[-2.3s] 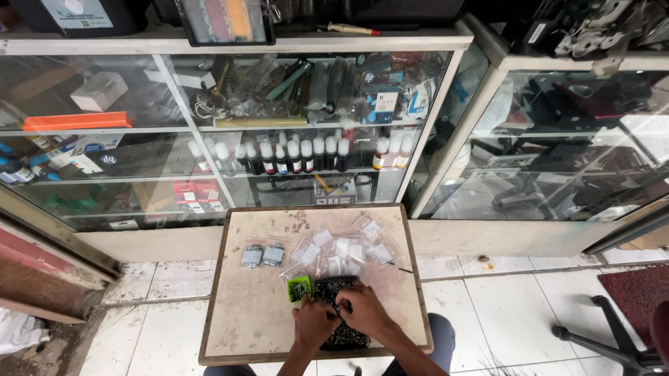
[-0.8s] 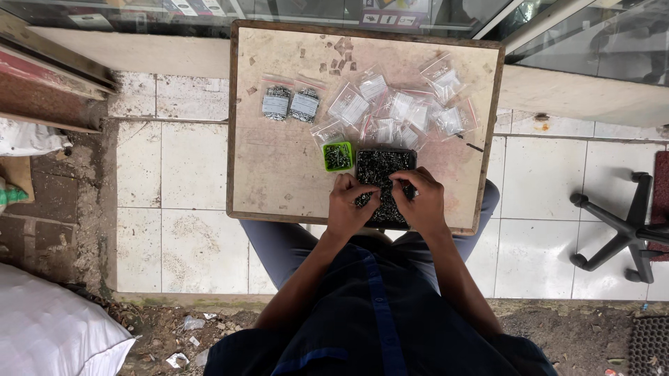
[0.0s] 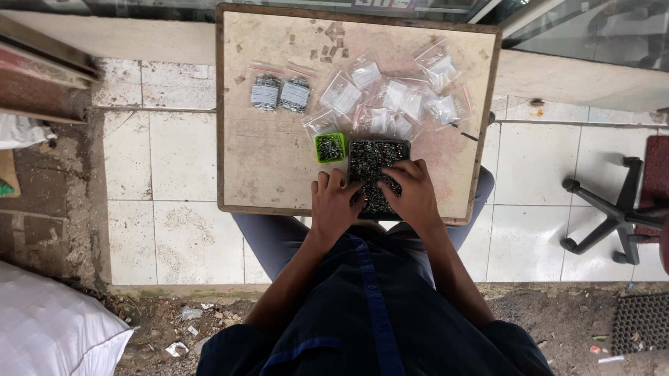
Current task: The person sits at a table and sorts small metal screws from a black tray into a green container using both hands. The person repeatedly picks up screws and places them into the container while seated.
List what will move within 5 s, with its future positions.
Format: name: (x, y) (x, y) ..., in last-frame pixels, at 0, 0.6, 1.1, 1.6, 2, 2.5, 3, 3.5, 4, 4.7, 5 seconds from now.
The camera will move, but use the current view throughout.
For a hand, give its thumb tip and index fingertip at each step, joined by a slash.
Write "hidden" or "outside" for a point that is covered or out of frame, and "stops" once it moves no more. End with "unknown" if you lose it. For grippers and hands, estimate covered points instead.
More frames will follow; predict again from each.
small metal screw: (368, 183) (365, 184) (339, 163) hidden hidden hidden hidden hidden hidden hidden hidden
small metal screw: hidden hidden (377, 178) (335, 150) hidden hidden hidden hidden hidden hidden hidden
left hand: (365, 190)/(359, 187) (364, 186)/(362, 189) (339, 166)/(338, 164) (342, 174)/(337, 173) (359, 191)/(355, 187) (355, 190)/(353, 191) (359, 188)/(356, 190) (361, 187)/(354, 186) (363, 187)/(357, 188) (372, 188)/(367, 189) (356, 177)/(352, 173)
right hand: (382, 181)/(383, 172) (377, 188)/(380, 184) (378, 178)/(378, 180) (338, 152)/(336, 149) (371, 185)/(372, 182) (372, 188)/(376, 189) (369, 191)/(369, 191) (370, 188)/(370, 189) (373, 184)/(372, 183) stops

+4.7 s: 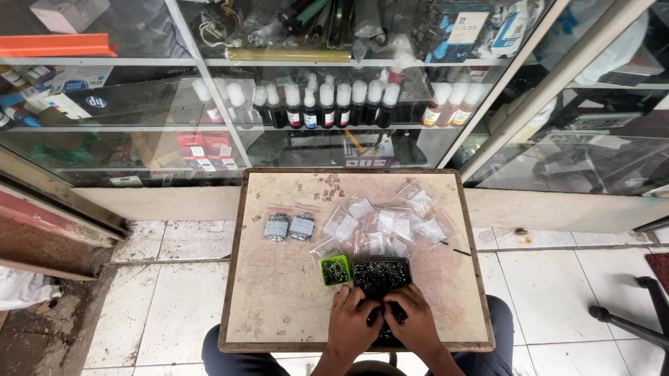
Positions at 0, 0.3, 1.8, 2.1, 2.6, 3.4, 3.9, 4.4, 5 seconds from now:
left hand: (380, 305)/(376, 307) (363, 294)/(359, 289) (373, 308)/(373, 308) (377, 312)/(374, 312) (378, 304)/(373, 305) (383, 303)/(378, 303) (347, 285)/(345, 279) (311, 282)/(312, 272) (370, 307)/(365, 315)
right hand: (387, 302)/(384, 301) (385, 301)/(381, 298) (386, 314)/(386, 314) (385, 315)/(384, 313) (385, 308)/(385, 304) (386, 309)/(385, 305) (390, 298)/(393, 295) (358, 281)/(356, 263) (383, 305)/(383, 306)

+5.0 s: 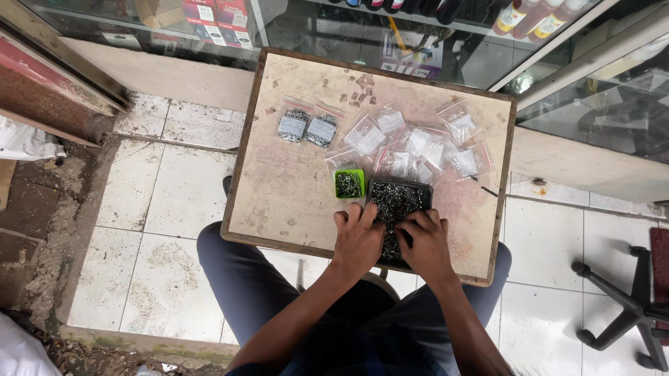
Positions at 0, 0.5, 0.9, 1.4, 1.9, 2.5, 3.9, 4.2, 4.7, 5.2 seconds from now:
left hand: (383, 228)/(376, 236) (385, 233)/(379, 233) (384, 211)/(379, 209) (345, 186)/(339, 179) (384, 223)/(377, 227) (388, 226)/(378, 226) (382, 233)/(379, 231) (385, 232)/(376, 229) (361, 193)/(348, 189) (359, 195)/(351, 194)
right hand: (396, 229)/(397, 230) (396, 231)/(394, 229) (405, 220)/(400, 220) (385, 203)/(383, 198) (390, 223)/(388, 221) (397, 220)/(396, 217) (391, 239)/(392, 239) (384, 249)/(389, 244) (400, 238)/(399, 236) (402, 232)/(397, 226)

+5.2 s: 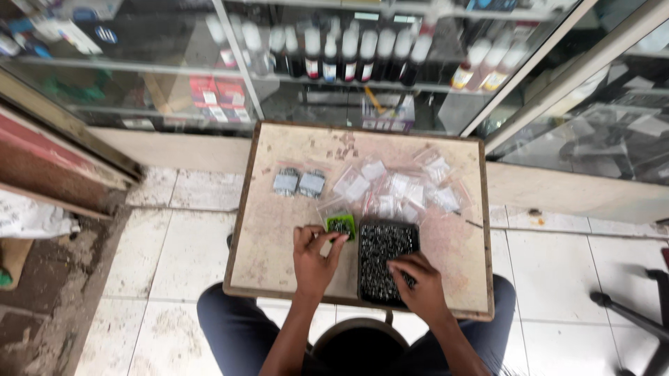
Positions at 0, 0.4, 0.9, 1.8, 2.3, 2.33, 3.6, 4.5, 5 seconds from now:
left hand: (347, 237)/(339, 237) (335, 235)/(327, 223) (370, 273)/(366, 262) (380, 262)/(370, 256) (345, 252)/(343, 242) (349, 256)/(347, 246) (378, 280)/(372, 287) (385, 278)/(382, 276) (348, 254)/(347, 251)
right hand: (391, 269)/(386, 263) (392, 254)/(392, 254) (389, 291)/(388, 272) (392, 282)/(392, 279) (377, 250)/(380, 248) (373, 246)/(375, 244) (397, 270)/(392, 264) (406, 269)/(404, 263) (403, 271)/(403, 265)

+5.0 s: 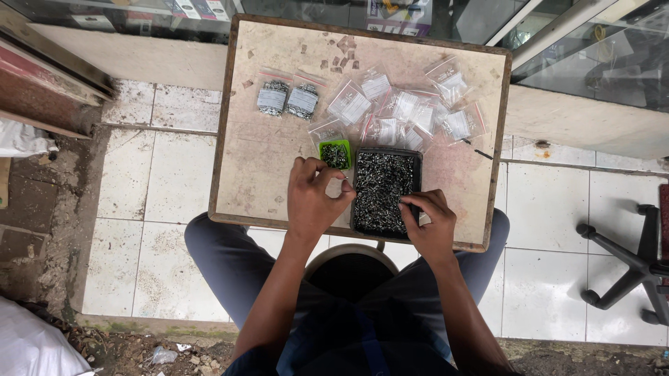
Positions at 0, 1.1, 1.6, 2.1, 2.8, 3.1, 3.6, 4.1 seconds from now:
left hand: (341, 183)/(340, 180) (371, 212)/(366, 211) (376, 211)/(369, 218) (381, 207)/(378, 206) (338, 180)/(341, 176) (324, 160)/(321, 162) (372, 212)/(370, 203) (372, 205)/(367, 201)
right hand: (401, 203)/(401, 197) (386, 208)/(382, 205) (396, 207)/(391, 200) (388, 219)/(387, 218) (400, 209)/(401, 206) (392, 182)/(399, 188) (382, 213)/(382, 202) (390, 204)/(385, 195)

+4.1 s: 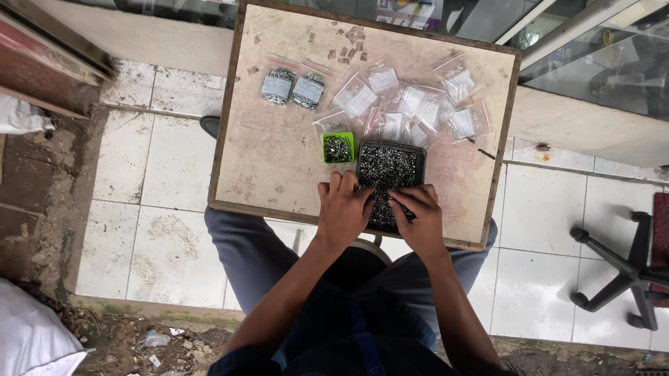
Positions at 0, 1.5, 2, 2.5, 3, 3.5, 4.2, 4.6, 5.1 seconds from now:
small metal screw: hidden hidden (385, 197) (337, 149) hidden hidden hidden hidden hidden
left hand: (373, 199)/(369, 194) (372, 203)/(376, 198) (384, 196)/(376, 196) (339, 153)/(330, 142) (374, 209)/(368, 196) (369, 198)/(367, 199) (380, 204)/(379, 210) (353, 173)/(350, 175) (339, 186)/(341, 184)
right hand: (391, 199)/(387, 190) (388, 198)/(386, 198) (396, 193)/(394, 192) (403, 187)/(405, 186) (390, 200)/(391, 185) (391, 202)/(388, 195) (401, 195)/(399, 185) (401, 193)/(402, 186) (367, 167)/(368, 150)

